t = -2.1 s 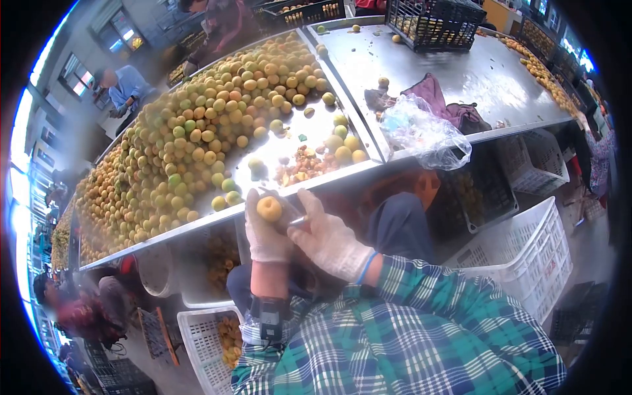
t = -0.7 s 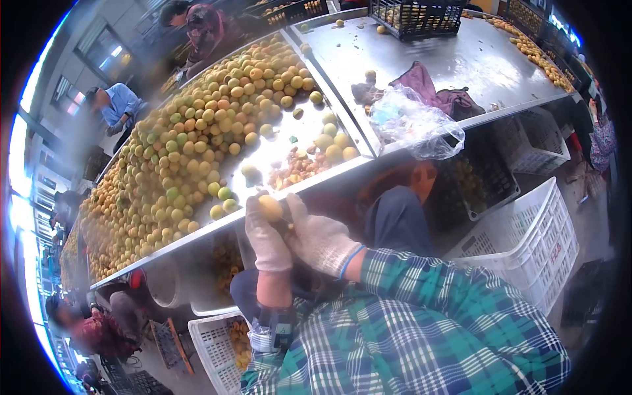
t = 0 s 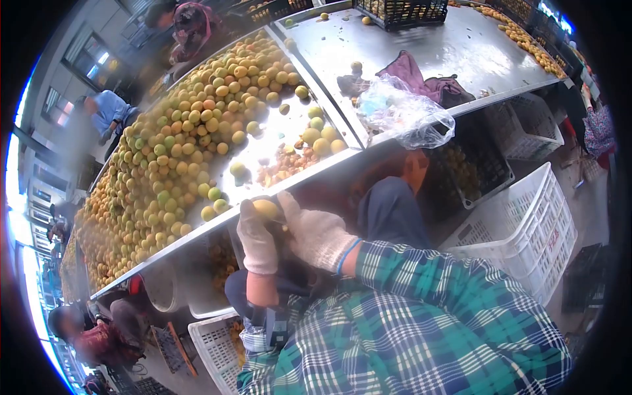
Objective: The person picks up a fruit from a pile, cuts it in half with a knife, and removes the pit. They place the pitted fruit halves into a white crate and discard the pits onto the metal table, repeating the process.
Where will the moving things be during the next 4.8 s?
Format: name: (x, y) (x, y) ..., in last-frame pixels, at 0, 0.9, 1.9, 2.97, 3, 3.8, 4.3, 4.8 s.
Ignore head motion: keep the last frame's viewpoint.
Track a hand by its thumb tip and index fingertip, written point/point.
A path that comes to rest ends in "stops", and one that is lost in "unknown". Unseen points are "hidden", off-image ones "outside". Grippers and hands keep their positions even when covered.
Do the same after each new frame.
red-handled pitting knife: (283, 227) hidden hidden (302, 198) (302, 199) (270, 209) (321, 141) (307, 164)
yellow-orange apricot: (266, 210) (284, 219) (287, 223) hidden hidden (259, 208) (294, 238) (302, 243)
left hand: (241, 203)/(266, 200) (306, 216)/(293, 215) (309, 223)/(296, 218) (304, 235)/(288, 210) (304, 233)/(286, 211) (242, 208)/(262, 193) (262, 213)/(300, 220) (273, 214)/(291, 213)
right hand: (287, 231)/(288, 193) (305, 232)/(299, 220) (306, 240)/(304, 237) (284, 216)/(291, 227) (284, 216)/(289, 227) (264, 231)/(266, 217) (293, 139)/(279, 141) (267, 180)/(262, 171)

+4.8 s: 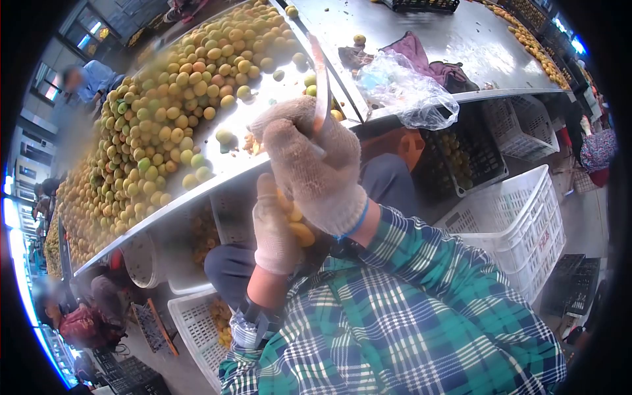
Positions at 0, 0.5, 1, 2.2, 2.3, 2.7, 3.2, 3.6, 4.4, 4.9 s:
red-handled pitting knife: (318, 123) (324, 118) (337, 114) (343, 115) (343, 115) (336, 117) (355, 117) (370, 116) (271, 193) (265, 176)
yellow-orange apricot: (294, 217) (299, 214) (300, 212) (306, 222) (306, 223) (315, 221) (320, 230) (292, 206) (265, 210) (243, 201)
left hand: (265, 183)/(284, 183) (264, 184)/(290, 184) (266, 173)/(301, 188) (307, 200)/(306, 186) (307, 201)/(307, 184) (309, 197)/(310, 190) (303, 180)/(332, 203) (258, 162)/(303, 185) (232, 169)/(263, 174) (218, 167)/(241, 176)
right hand: (267, 138)/(261, 128) (277, 129)/(271, 125) (294, 125)/(283, 121) (273, 194)/(269, 193) (305, 130)/(288, 148) (313, 129)/(292, 134) (354, 91)/(334, 103) (363, 91)/(354, 103) (260, 209)/(257, 183) (261, 194)/(270, 177)

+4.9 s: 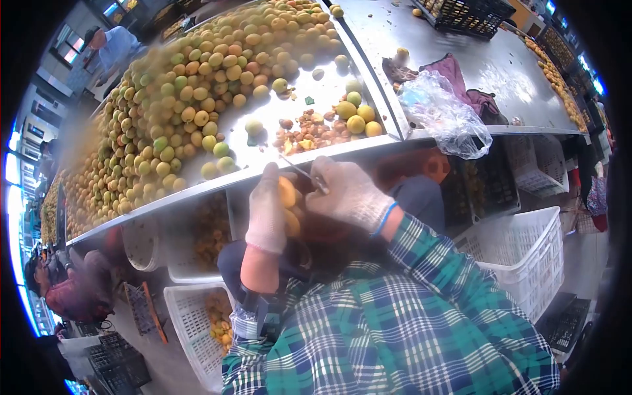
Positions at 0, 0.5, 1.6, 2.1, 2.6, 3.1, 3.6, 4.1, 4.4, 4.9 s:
red-handled pitting knife: (316, 182) (330, 156) (303, 160) (289, 217) (292, 225) (294, 232) (291, 232) (272, 226) (273, 217) (274, 202)
yellow-orange apricot: (288, 204) (179, 239) hidden hidden hidden hidden hidden hidden hidden hidden
orange apricot: hidden hidden (200, 183) (275, 220) (278, 231) (260, 220) (262, 219) (253, 216) (261, 209) (275, 215)
left hand: (267, 165)/(288, 177) (165, 206)/(168, 216) (179, 184)/(203, 167) (246, 204)/(281, 200) (257, 220)/(281, 219) (231, 201)/(266, 200) (226, 207)/(272, 200) (239, 223)/(259, 201) (248, 211)/(266, 195) (293, 214)/(276, 209)
right hand: (311, 201)/(319, 183) (317, 160)/(312, 155) (290, 170)/(290, 150) (292, 235)/(289, 183) (291, 242)/(290, 202) (291, 250)/(290, 201) (292, 247)/(299, 196) (270, 242)/(278, 192) (281, 235)/(286, 188) (293, 237)/(285, 190)

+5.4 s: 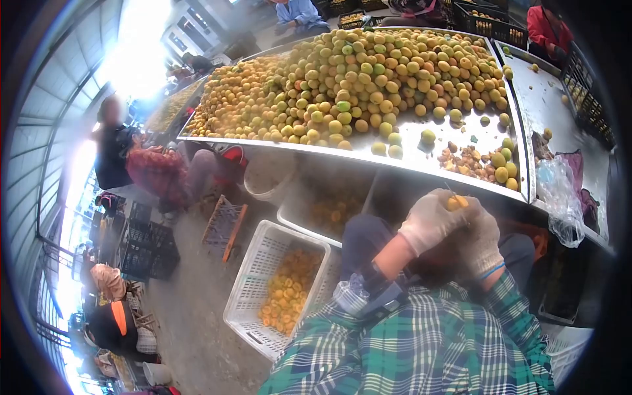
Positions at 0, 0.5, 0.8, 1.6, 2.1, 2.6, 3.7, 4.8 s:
red-handled pitting knife: (454, 195) hidden hidden (463, 209) (483, 203) hidden (457, 224) (491, 150)
orange apricot: (456, 203) (461, 210) (467, 214) (459, 205) (457, 203) (436, 209) hidden hidden
left hand: (473, 209)/(458, 205) (479, 218)/(466, 204) (483, 228)/(462, 208) (463, 211)/(464, 198) (441, 187)/(457, 186) (427, 181)/(443, 180) (260, 267)/(267, 268) (353, 128)/(346, 127)
right hand: (454, 220)/(459, 200) (457, 218)/(464, 211) (462, 223)/(468, 215) (456, 223)/(460, 206) (463, 219)/(467, 202) (448, 230)/(448, 220) (459, 190)/(456, 188) (495, 140)/(484, 141)

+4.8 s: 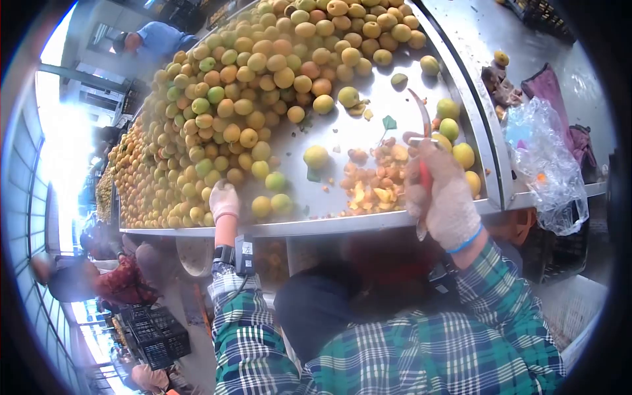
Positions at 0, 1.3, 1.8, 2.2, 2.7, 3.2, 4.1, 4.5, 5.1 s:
red-handled pitting knife: (426, 163) (360, 227) (337, 213) (333, 212) (340, 221) (342, 225) (335, 236) (329, 218) (334, 224)
yellow-green apricot: hidden (328, 213) (318, 217) (325, 212) (324, 220) (324, 226) (305, 220) (296, 210) (310, 210)
left hand: (231, 181)/(227, 179) (306, 215)/(328, 194) (288, 191)/(333, 188) (293, 194)/(329, 192) (307, 208)/(326, 201) (298, 199)/(317, 205) (267, 202)/(313, 204) (294, 209)/(305, 187) (282, 206)/(318, 189)
right hand: (428, 145)/(409, 146) (361, 246)/(367, 192) (341, 230)/(340, 181) (347, 227)/(340, 183) (341, 234)/(352, 189) (337, 251)/(335, 248) (330, 248)/(346, 203) (324, 233)/(342, 191) (332, 236)/(344, 191)

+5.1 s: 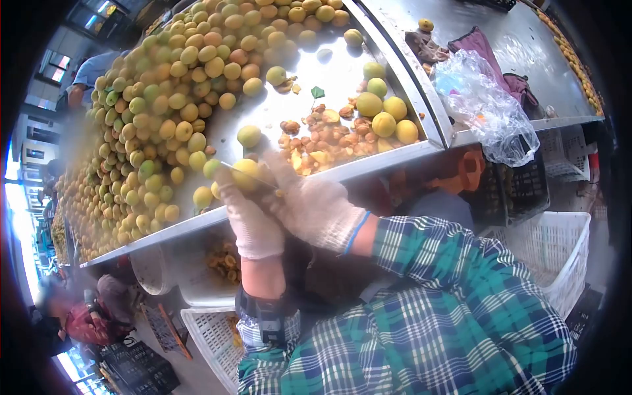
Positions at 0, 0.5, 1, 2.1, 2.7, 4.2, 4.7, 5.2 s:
red-handled pitting knife: (273, 188) (286, 181) (285, 183) (297, 171) (285, 181) (320, 152) (325, 174) (335, 153)
yellow-green apricot: (246, 175) (253, 171) (259, 177) (309, 168) (304, 172) (296, 174) (276, 172) (261, 188)
left hand: (216, 171)/(252, 156) (228, 164)/(260, 151) (256, 164)/(272, 160) (329, 166)/(311, 145) (314, 158)/(308, 162) (309, 194)/(293, 158) (222, 168)/(260, 148) (225, 168)/(263, 155)
right hand: (273, 199)/(277, 153) (275, 194)/(279, 152) (280, 200)/(283, 158) (320, 192)/(316, 186) (328, 171)/(327, 157) (300, 184)/(298, 168) (301, 151)/(297, 169) (303, 148)/(290, 127)

